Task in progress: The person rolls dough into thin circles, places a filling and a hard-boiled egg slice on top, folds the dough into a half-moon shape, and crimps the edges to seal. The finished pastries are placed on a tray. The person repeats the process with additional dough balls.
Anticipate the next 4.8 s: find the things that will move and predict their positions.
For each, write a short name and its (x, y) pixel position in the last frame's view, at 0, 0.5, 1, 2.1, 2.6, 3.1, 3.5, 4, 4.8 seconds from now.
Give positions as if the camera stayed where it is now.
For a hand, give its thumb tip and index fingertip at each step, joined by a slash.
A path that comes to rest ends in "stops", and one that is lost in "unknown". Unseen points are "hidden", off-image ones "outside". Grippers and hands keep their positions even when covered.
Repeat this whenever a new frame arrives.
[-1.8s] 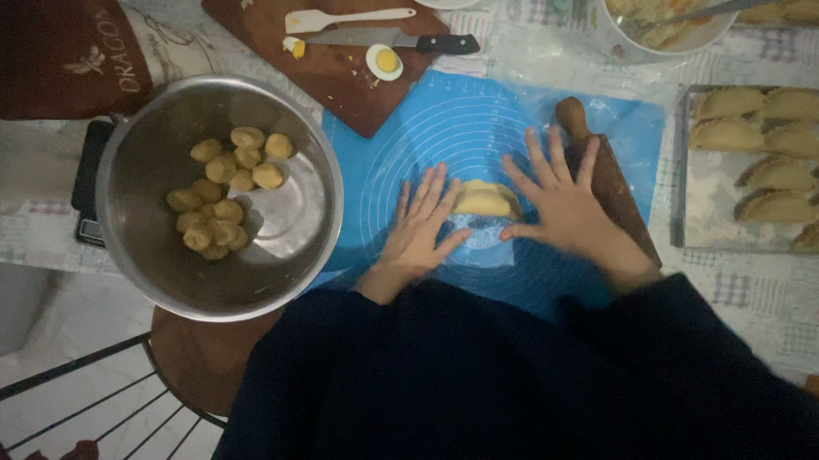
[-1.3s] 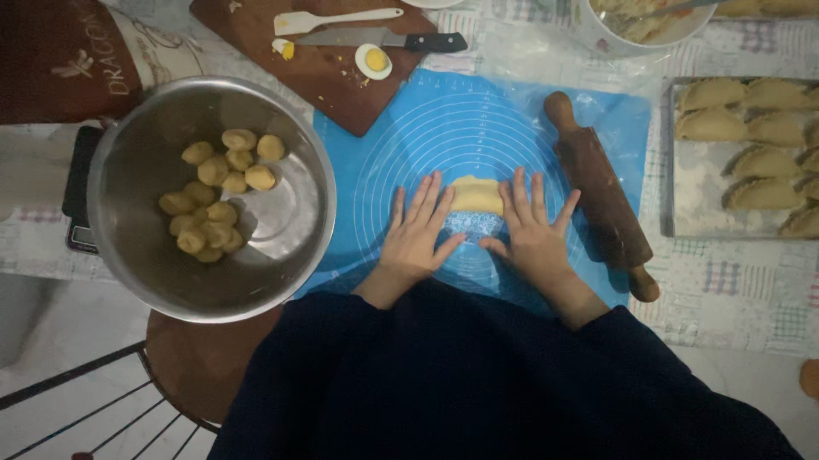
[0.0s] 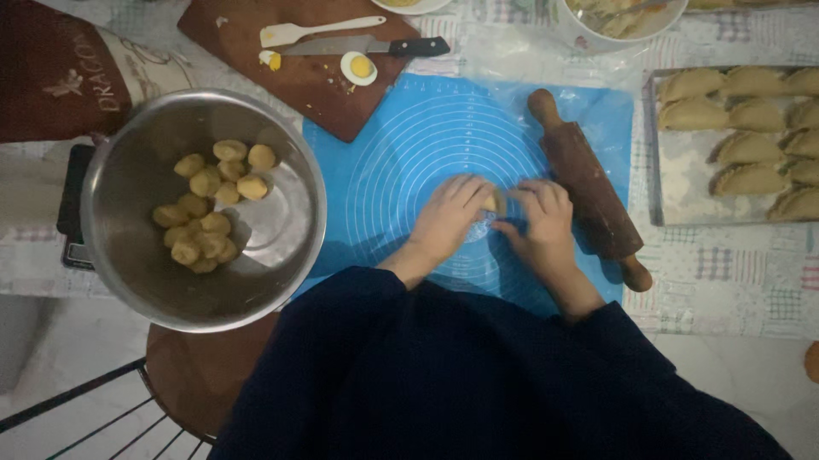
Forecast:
half-moon filled pastry: (484, 199) (485, 194) (460, 169) (413, 284) (353, 304) (318, 269) (324, 262) (340, 257) (364, 249)
left hand: (481, 217)/(490, 185) (487, 205)/(489, 185) (448, 158)/(464, 150) (439, 321)/(421, 291) (383, 343)/(356, 305) (345, 308)/(321, 273) (355, 301)/(336, 259) (367, 295)/(337, 238) (401, 289)/(375, 237)
right hand: (497, 225)/(512, 194) (501, 199)/(505, 189) (482, 149)/(479, 135) (487, 293)/(483, 280) (439, 309)/(438, 299) (423, 281)/(413, 270) (414, 277)/(414, 254) (419, 259)/(425, 248) (443, 252)/(442, 237)

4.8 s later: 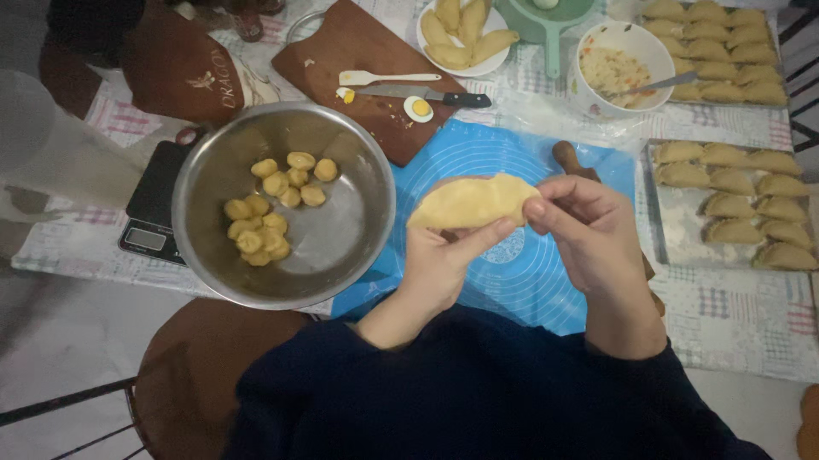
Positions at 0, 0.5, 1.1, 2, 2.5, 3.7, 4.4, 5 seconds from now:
half-moon filled pastry: (473, 202) (465, 196) (468, 199) (472, 201) (474, 210) (480, 208) (487, 216) (492, 222)
left hand: (508, 227)/(490, 187) (493, 215)/(486, 186) (492, 219)/(493, 186) (487, 212)/(494, 190) (488, 216)/(495, 199) (493, 220)/(488, 190) (500, 229)/(507, 192) (500, 225)/(511, 198)
right hand: (536, 205)/(533, 197) (537, 203)/(525, 199) (526, 198)/(526, 195) (523, 199)/(518, 197) (519, 215)/(512, 201) (517, 204)/(516, 199) (521, 211)/(517, 203) (518, 217)/(514, 203)

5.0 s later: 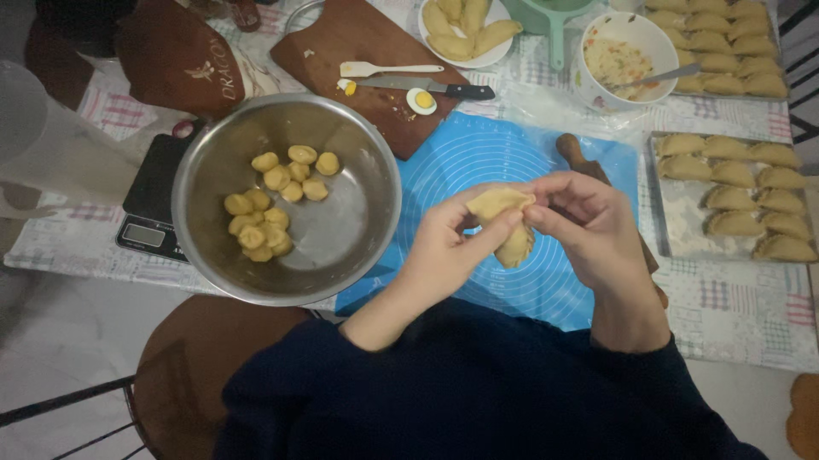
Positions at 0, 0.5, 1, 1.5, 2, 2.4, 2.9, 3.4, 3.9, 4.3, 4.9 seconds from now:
half-moon filled pastry: (507, 216) (503, 213) (504, 224) (500, 219) (508, 226) (507, 232) (504, 231) (500, 243) (497, 237) (488, 193) (582, 228)
left hand: (517, 220)/(528, 192) (512, 218)/(511, 192) (518, 234)/(519, 208) (508, 221)/(515, 196) (513, 217)/(524, 203) (515, 222)/(524, 204) (502, 205)/(518, 210) (504, 212)/(513, 225) (477, 189)/(505, 196) (437, 164)/(481, 156) (547, 218)/(565, 192)
right hand: (532, 211)/(528, 197) (533, 201)/(530, 198) (530, 211)/(527, 201) (531, 203)/(524, 196) (524, 191)/(523, 189) (526, 200)/(523, 188) (526, 185)/(520, 189) (508, 193)/(506, 186) (535, 220)/(490, 185) (554, 238)/(539, 181) (602, 257)/(583, 219)

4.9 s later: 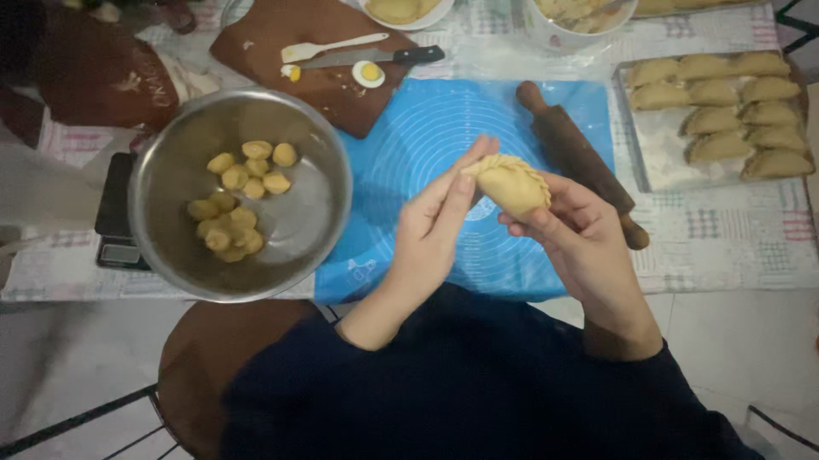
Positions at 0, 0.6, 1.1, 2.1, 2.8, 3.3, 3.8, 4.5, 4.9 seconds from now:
half-moon filled pastry: (511, 184) (676, 179) (763, 182) (678, 171) (705, 169) (705, 169) (705, 169) (706, 178) (809, 157)
left hand: (465, 182)/(485, 150) (639, 163)/(640, 159) (745, 178)/(742, 158) (663, 182)/(650, 178) (607, 126)/(598, 113) (347, 147)/(334, 140) (311, 191)/(305, 178) (505, 221)/(510, 203) (747, 197)/(731, 158)
right hand: (535, 211)/(517, 174) (698, 206)/(679, 176) (779, 202)/(752, 175) (703, 172)/(707, 157) outside (799, 222)/(804, 212) (804, 202)/(811, 184) (701, 195)/(710, 172) (790, 178)/(791, 149)

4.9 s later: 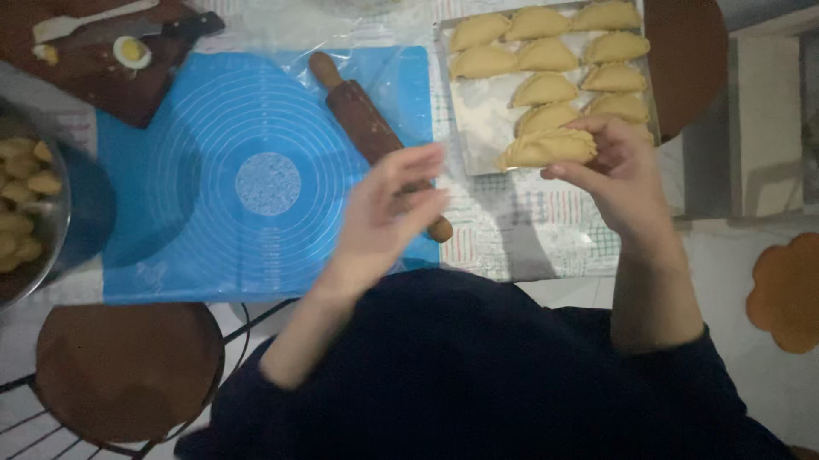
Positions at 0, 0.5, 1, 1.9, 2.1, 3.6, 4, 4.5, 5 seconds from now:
half-moon filled pastry: (549, 148) (529, 197) (507, 214) (562, 145) (561, 147) hidden hidden (561, 169) (561, 169)
left hand: (446, 202)/(438, 153) (496, 188)/(497, 184) (497, 214)/(491, 188) (243, 202)/(239, 170) (158, 241)/(164, 215) outside outside (52, 306)/(104, 205) outside
right hand: (554, 168)/(561, 132) (527, 223)/(539, 168) (511, 237)/(524, 180) (566, 151)/(577, 129) (569, 158)/(590, 131) (4, 253)/outside outside outside (62, 393)/(43, 281)

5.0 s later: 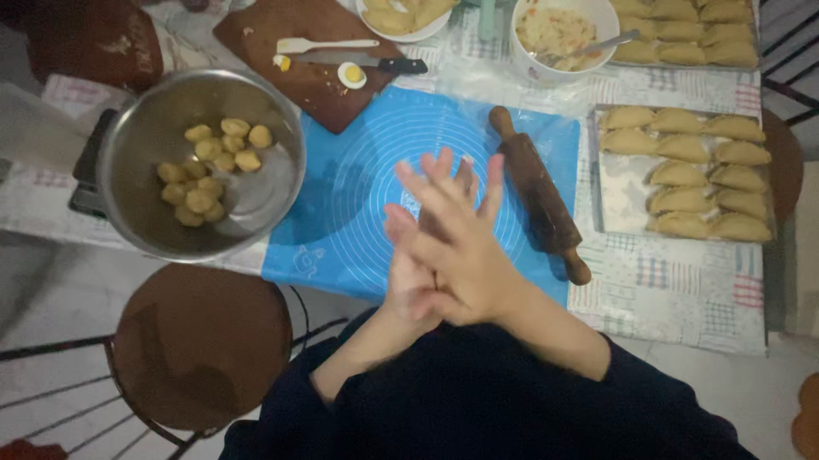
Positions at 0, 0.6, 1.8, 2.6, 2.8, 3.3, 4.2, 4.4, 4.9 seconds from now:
small yellow dough ball: hidden hidden (425, 189) (415, 188) (412, 180) (413, 164) (395, 157) (398, 178) (394, 173)
left hand: (390, 264)/(404, 156) (378, 216)/(415, 162) (351, 171)/(374, 162) (420, 213)/(424, 189) (425, 206)/(426, 185) (425, 179)/(430, 181) (406, 176)/(419, 173) (409, 182)/(426, 183) (414, 181)/(421, 187)
right hand: (414, 305)/(384, 215) (357, 266)/(348, 166) (419, 213)/(441, 187) (427, 211)/(421, 183) (427, 202)/(427, 183) (442, 180)/(438, 168) (427, 195)/(433, 172) (442, 201)/(451, 172) (431, 196)/(432, 176)

